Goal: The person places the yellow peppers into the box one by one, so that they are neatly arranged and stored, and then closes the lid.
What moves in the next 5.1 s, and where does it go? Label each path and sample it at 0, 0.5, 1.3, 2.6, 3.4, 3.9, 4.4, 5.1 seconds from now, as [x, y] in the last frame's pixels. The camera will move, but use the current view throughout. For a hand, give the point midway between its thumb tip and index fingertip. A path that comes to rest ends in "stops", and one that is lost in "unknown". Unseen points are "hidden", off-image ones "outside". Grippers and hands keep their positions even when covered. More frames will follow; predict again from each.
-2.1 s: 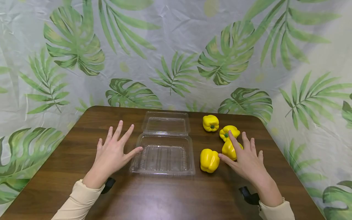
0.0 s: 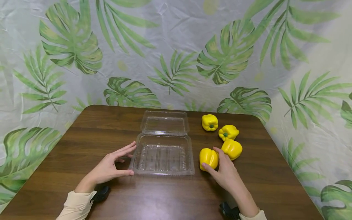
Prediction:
yellow bell pepper: [209, 159] [209, 159] [209, 158] [210, 154] [199, 144] [191, 137] [182, 135] [171, 136]
right hand: [210, 155] [210, 154] [211, 154] [210, 150] [199, 141] [192, 135] [183, 133] [172, 133]

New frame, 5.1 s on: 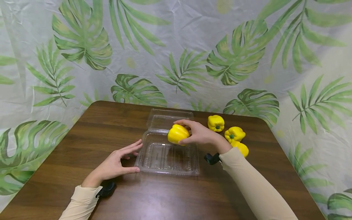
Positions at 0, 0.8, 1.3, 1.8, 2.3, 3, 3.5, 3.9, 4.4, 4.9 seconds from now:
yellow bell pepper: [178, 135] [172, 135] [171, 134] [167, 136] [163, 138] [160, 140] [159, 142] stops
right hand: [178, 133] [172, 133] [171, 132] [168, 135] [164, 136] [160, 139] stops

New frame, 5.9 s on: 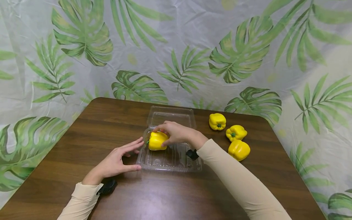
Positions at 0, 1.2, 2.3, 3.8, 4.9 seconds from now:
right hand: [160, 138] [180, 128] [218, 124] [237, 147] [245, 145]

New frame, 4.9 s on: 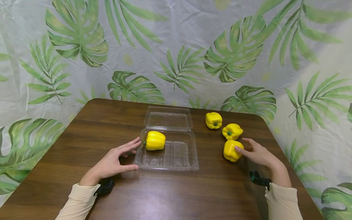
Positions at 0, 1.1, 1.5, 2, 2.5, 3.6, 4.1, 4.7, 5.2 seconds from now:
yellow bell pepper: [233, 150] [230, 150] [226, 149] [223, 149] [221, 149] [220, 149] [219, 147] [217, 142] [213, 137]
right hand: [241, 143] [234, 143] [229, 143] [227, 143] [224, 141] [219, 144] [219, 142] [217, 139] [213, 134]

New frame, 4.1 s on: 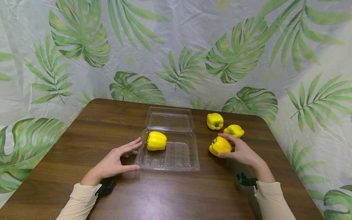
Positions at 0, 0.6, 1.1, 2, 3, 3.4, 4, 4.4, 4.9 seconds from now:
yellow bell pepper: [221, 147] [218, 142] [214, 138] [201, 134] [192, 134] [189, 134] [184, 136] [183, 138] [180, 139]
right hand: [220, 143] [218, 140] [215, 135] [201, 132] [191, 131] [188, 132] [183, 135] [181, 136] [178, 137]

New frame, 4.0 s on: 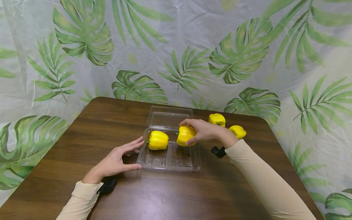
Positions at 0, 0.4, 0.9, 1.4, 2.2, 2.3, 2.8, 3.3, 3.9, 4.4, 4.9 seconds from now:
yellow bell pepper: [186, 136] [185, 138] [182, 139] [181, 140] [179, 142] stops
right hand: [185, 135] [183, 136] [180, 137] [179, 139] [177, 142] [177, 143] [177, 143] [176, 143] [178, 142] [177, 142] [181, 139]

